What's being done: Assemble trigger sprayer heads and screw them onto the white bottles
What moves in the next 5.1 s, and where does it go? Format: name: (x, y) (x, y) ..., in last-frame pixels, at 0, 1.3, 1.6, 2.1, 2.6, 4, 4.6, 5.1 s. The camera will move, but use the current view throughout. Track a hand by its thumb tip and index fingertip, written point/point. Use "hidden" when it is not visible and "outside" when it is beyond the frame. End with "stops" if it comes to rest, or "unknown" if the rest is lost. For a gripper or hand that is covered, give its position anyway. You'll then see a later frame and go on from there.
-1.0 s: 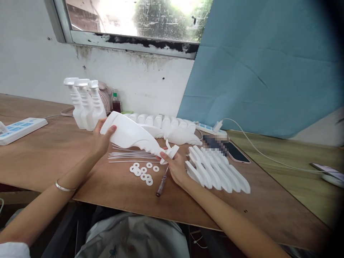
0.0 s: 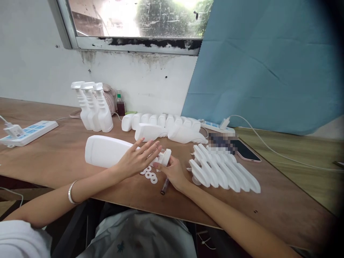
white spray bottle with trigger head: (117, 153) (97, 122) (102, 119) (107, 112) stops
white ring gasket: hidden hidden hidden hidden hidden (142, 158) (151, 161) (151, 163)
left hand: (151, 158)/(161, 149) (105, 134)/(90, 119) (108, 134)/(98, 121) (115, 127)/(108, 119) (119, 126)/(111, 115) (144, 159)/(142, 157) (150, 161)/(151, 158) (150, 171)/(148, 166)
right hand: (154, 163)/(156, 156) (160, 157)/(159, 156) (160, 158)/(159, 157) (158, 161)/(158, 159) (174, 157)/(170, 153) (159, 173)/(155, 160) (153, 172)/(152, 160) (152, 172)/(153, 165)

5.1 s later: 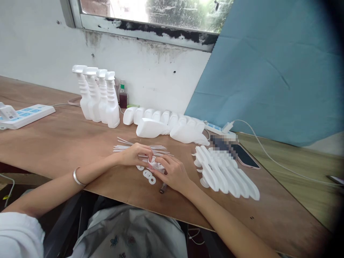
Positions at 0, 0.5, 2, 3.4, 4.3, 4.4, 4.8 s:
left hand: (152, 169)/(149, 164) (152, 168)/(149, 164) (152, 170)/(150, 165) (153, 166)/(153, 164) (152, 168)/(153, 163) (152, 165)/(152, 160) (152, 162)/(151, 157)
right hand: (153, 170)/(154, 162) (153, 168)/(154, 165) (152, 172)/(156, 163) (152, 168)/(155, 166) (168, 155)/(165, 152) (171, 152)/(168, 152) (169, 155)/(167, 157)

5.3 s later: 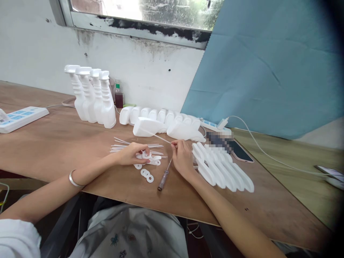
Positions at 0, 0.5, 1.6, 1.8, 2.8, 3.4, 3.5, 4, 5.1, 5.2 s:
white trigger sprayer head: (149, 157) (152, 159) (152, 163) (152, 163) (152, 162) (154, 151) (153, 151) (154, 153) (172, 147) (174, 146)
thin white dip tube: (154, 134) (186, 126) (176, 134) (172, 132) (141, 131) (132, 113) (134, 109) (127, 116) (133, 122) (141, 122)
white plastic bottle: (125, 115) (125, 115) (125, 115) (125, 115) (125, 115) (125, 115) (125, 115) (125, 115) (118, 110) (100, 103)
left hand: (149, 161)/(148, 156) (152, 164)/(148, 159) (153, 168)/(151, 160) (154, 169)/(154, 156) (154, 170)/(154, 161) (151, 156)/(152, 145) (149, 152)/(151, 140) (111, 133)/(109, 134) (119, 115)/(109, 102) (101, 104)/(88, 91)
right hand: (174, 145)/(171, 146) (159, 152)/(161, 151) (155, 157)/(154, 157) (155, 157)/(154, 156) (153, 158)/(151, 158) (157, 154)/(160, 146) (158, 154)/(159, 147) (159, 153)/(161, 148) (181, 140)/(179, 140) (184, 140)/(182, 140)

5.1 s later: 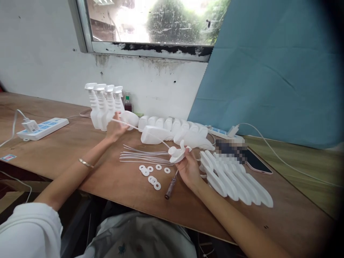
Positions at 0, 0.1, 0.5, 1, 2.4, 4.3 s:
white trigger sprayer head: (178, 154) (181, 153) (188, 153) (189, 153) (181, 156) (185, 155)
thin white dip tube: (141, 130) (149, 131) (154, 127) (153, 126) hidden hidden
white plastic bottle: (128, 120) (113, 115) (103, 113) (110, 116) (144, 136) (146, 137)
left hand: (128, 124)/(120, 113) (114, 115)/(103, 105) (81, 112)/(84, 111) (89, 113)/(91, 112) (126, 126)/(125, 127) (126, 127)/(125, 128)
right hand: (187, 148)/(185, 147) (190, 147)/(189, 147) (196, 148)/(195, 148) (196, 148)/(196, 149) (172, 159)/(178, 150) (177, 153)/(174, 156)

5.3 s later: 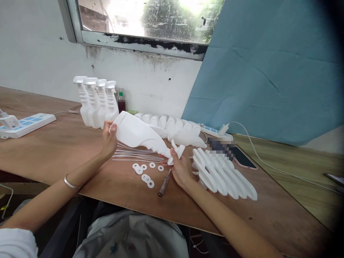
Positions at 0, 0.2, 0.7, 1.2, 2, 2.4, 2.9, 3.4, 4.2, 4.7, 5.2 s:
white trigger sprayer head: (176, 153) (176, 154) (174, 159) (173, 157) (131, 93) (128, 91) (121, 87) stops
white plastic bottle: (137, 133) (140, 137) (127, 149) (125, 144) (121, 119) (123, 119) (121, 115) stops
white trigger sprayer head: hidden hidden hidden hidden hidden hidden hidden hidden (166, 150) (160, 157) (158, 157)
white ring gasket: (152, 165) (152, 165) (152, 165) (152, 165) (152, 165) (152, 165) (152, 165) (152, 165) (154, 158) (155, 153) (157, 154)
left hand: (115, 124)/(116, 124) (134, 137)/(132, 121) (158, 155)/(165, 151) (133, 152)/(146, 148) (121, 130)/(116, 114) (124, 128)/(124, 115) (125, 127)/(125, 115) (141, 136)/(144, 135) (153, 161)/(151, 162) (157, 154)/(154, 149) (156, 163)/(156, 156)
right hand: (171, 149)/(167, 150) (170, 150)/(165, 152) (171, 152)/(160, 156) (168, 153)/(160, 153) (173, 151)/(165, 148) (163, 156)/(164, 154) (171, 157)/(169, 156) (192, 155)/(189, 151) (170, 153)/(168, 147) (162, 162)/(161, 155) (162, 164)/(161, 155)

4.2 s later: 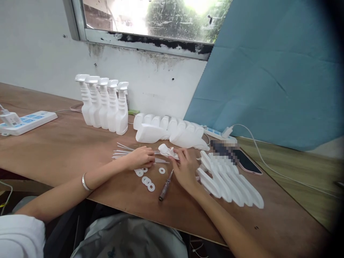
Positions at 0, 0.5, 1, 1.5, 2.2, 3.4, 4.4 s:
white trigger sprayer head: (168, 152) (162, 159) (160, 159) (159, 164) (162, 163) (157, 164) (155, 168)
thin white dip tube: hidden hidden hidden hidden hidden (137, 160) (156, 128)
left hand: (154, 163)/(152, 164) (159, 156)/(156, 150) (158, 166)/(158, 158) (159, 170)/(159, 164) (160, 169)/(160, 162) (126, 164)/(127, 160) (157, 153)/(156, 148)
right hand: (173, 156)/(171, 149) (164, 164)/(162, 157) (164, 166)/(163, 157) (163, 167)/(160, 163) (164, 166)/(165, 154) (157, 169)/(159, 158) (154, 172)/(156, 162)

